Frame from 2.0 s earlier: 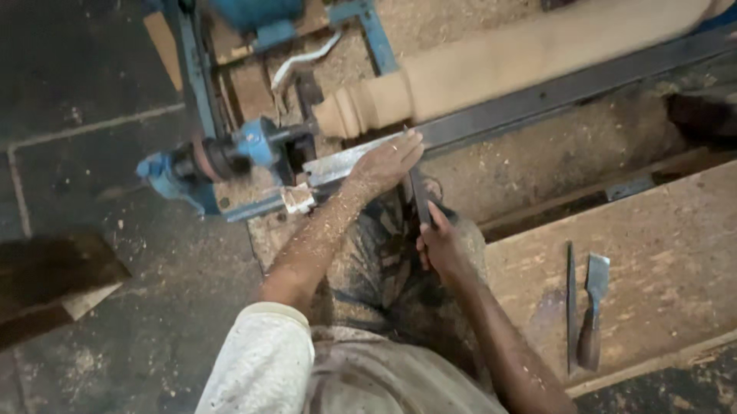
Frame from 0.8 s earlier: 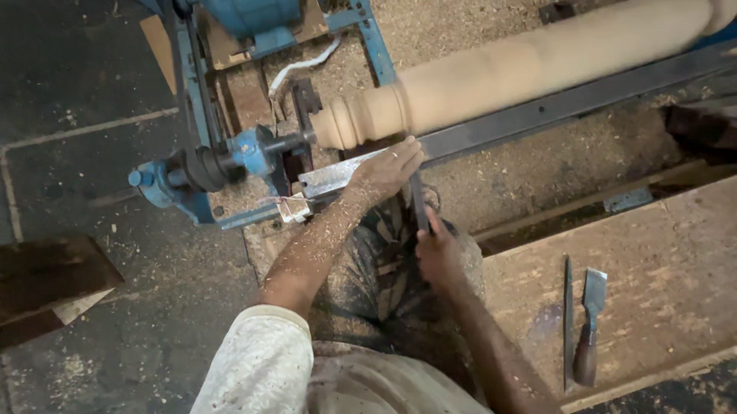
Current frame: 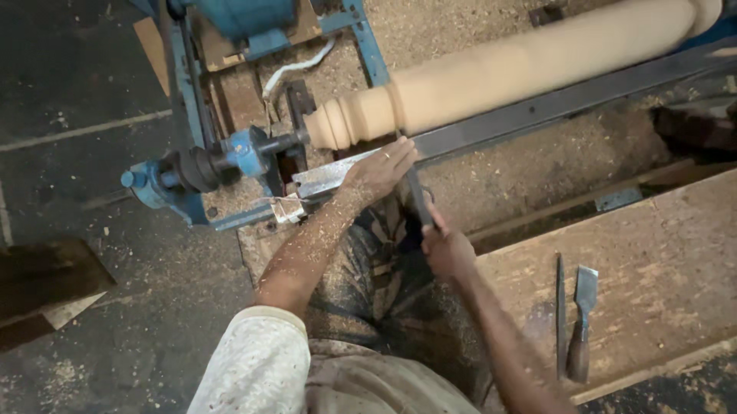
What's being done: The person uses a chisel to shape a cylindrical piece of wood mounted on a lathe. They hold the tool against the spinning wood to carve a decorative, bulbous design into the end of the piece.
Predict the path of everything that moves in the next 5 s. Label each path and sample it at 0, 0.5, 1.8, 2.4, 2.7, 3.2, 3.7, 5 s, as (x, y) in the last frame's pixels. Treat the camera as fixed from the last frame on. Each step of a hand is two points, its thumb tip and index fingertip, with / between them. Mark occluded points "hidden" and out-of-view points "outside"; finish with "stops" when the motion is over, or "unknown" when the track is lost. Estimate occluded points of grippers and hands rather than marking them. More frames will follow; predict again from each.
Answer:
long flat steel turning chisel: (419, 201) (410, 194) (421, 196) (412, 196) (413, 194) (423, 194) (432, 184) (413, 192)
left hand: (395, 171)/(414, 149) (401, 160)/(416, 141) (404, 160)/(415, 139) (405, 162)/(413, 142) (403, 162)/(415, 141) (404, 157)/(417, 137) (402, 164)/(414, 143) (408, 160)/(412, 138)
right hand: (426, 230)/(429, 205) (413, 223)/(418, 201) (424, 220)/(425, 202) (414, 220)/(417, 201) (415, 220)/(417, 201) (425, 215)/(425, 196) (450, 211)/(444, 192) (415, 215)/(416, 193)

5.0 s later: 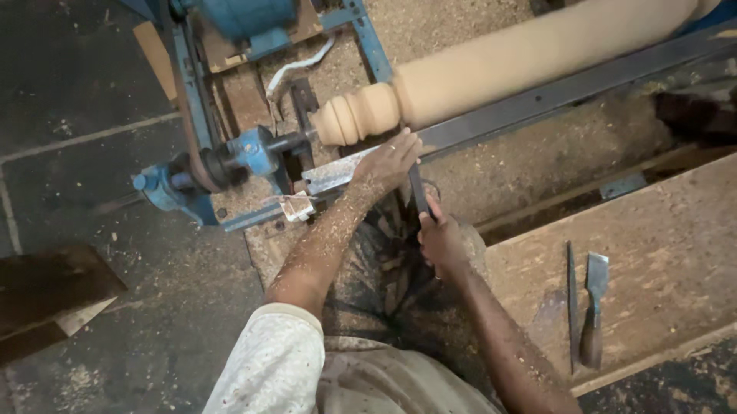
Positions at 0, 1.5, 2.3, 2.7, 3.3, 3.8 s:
long flat steel turning chisel: (419, 195) (414, 211) (413, 206) stops
left hand: (413, 162)/(416, 141) (410, 230)/(411, 239) (407, 182)/(423, 160) (407, 179)/(422, 155) (452, 241)/(460, 236) (445, 243)/(453, 232)
right hand: (423, 219)/(423, 196) (417, 257)/(410, 248) (409, 239)/(417, 219) (405, 233)/(415, 212) stops

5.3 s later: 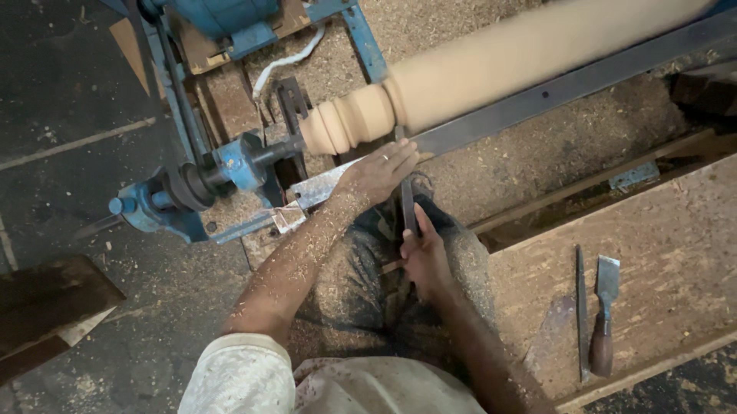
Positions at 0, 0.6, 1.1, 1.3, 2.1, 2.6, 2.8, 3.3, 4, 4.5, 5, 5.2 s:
long flat steel turning chisel: (408, 201) (429, 194) (416, 199) (414, 201) (409, 199) (419, 199) (420, 197) (422, 195) (407, 198) (414, 193) stops
left hand: (395, 176)/(414, 153) (395, 178)/(410, 155) (389, 174)/(406, 147) (394, 176)/(407, 150) (391, 170)/(403, 144) (392, 173)/(399, 148) (392, 173)/(397, 147) (386, 175)/(390, 148) (385, 170)/(395, 145) (387, 170)/(389, 145) stops
right hand: (405, 233)/(415, 207) (446, 220)/(443, 198) (422, 231)/(426, 210) (419, 225)/(422, 204) (411, 224)/(415, 203) (429, 226)/(431, 202) (431, 223)/(428, 201) (439, 214)/(432, 193) (415, 223)/(419, 200) (425, 221)/(419, 195) (430, 217)/(421, 194) (429, 214)/(422, 192)

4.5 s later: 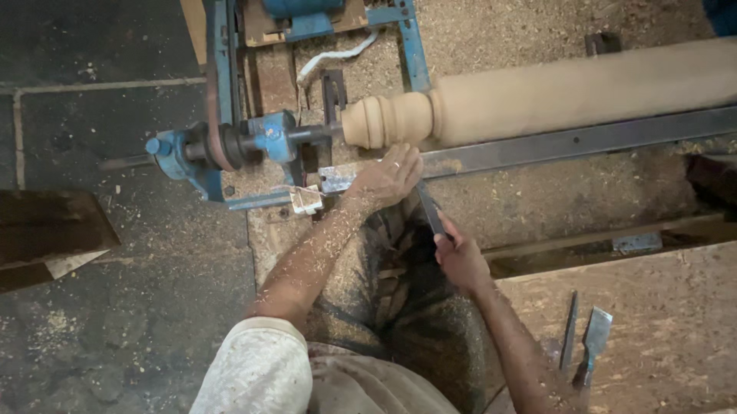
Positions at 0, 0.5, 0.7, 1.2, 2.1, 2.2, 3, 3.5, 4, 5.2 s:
long flat steel turning chisel: (431, 209) (432, 207) (433, 207) (438, 203) (422, 214) (421, 215) (411, 211) (427, 206) (429, 210) (415, 214)
left hand: (409, 181)/(417, 157) (411, 178)/(415, 156) (410, 179)/(414, 155) (408, 179)/(414, 157) (398, 186)/(412, 162) (401, 184)/(413, 162) (393, 179)/(409, 160) (399, 187)/(415, 166) (400, 181)/(414, 163) (410, 185)/(423, 166)
right hand: (436, 239)/(435, 212) (441, 235)/(436, 211) (441, 233)/(437, 209) (451, 224)/(448, 202) (428, 239)/(430, 217) (428, 240)/(428, 218) (412, 237)/(414, 216) (436, 237)/(435, 212) (434, 235)/(435, 209) (410, 241)/(419, 221)

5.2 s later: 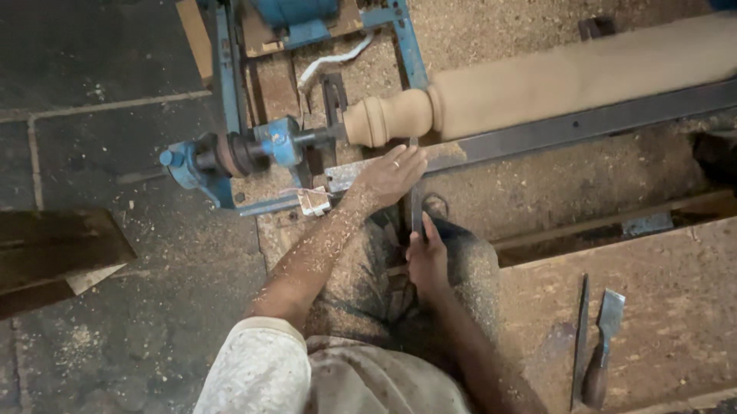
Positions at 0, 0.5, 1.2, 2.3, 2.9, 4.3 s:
long flat steel turning chisel: (416, 209) (423, 212) (426, 208) (418, 208) (428, 210) (429, 199)
right hand: (412, 236)/(420, 216) (424, 236)/(427, 214) (430, 230)/(429, 209) (421, 236)/(426, 215) (436, 231)/(435, 209) (440, 226)/(437, 202)

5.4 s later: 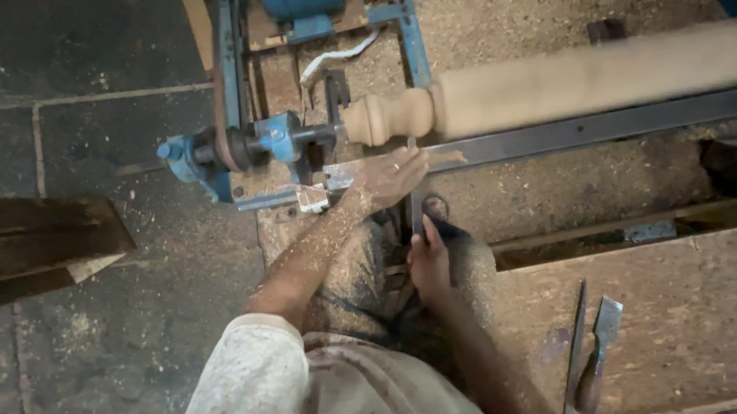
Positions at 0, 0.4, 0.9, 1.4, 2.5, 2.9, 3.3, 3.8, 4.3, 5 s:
long flat steel turning chisel: (416, 208) (423, 209) (429, 210) (421, 208) (425, 212) (434, 211) (436, 209) (437, 204) (438, 202) (443, 199)
right hand: (415, 236)/(422, 216) (420, 240)/(428, 218) (435, 239)/(441, 213) (417, 240)/(426, 219) (426, 241)/(433, 217) (440, 238)/(444, 214) (441, 233)/(442, 208) (445, 230)/(442, 205) (448, 226)/(444, 202) (457, 216)/(452, 196)

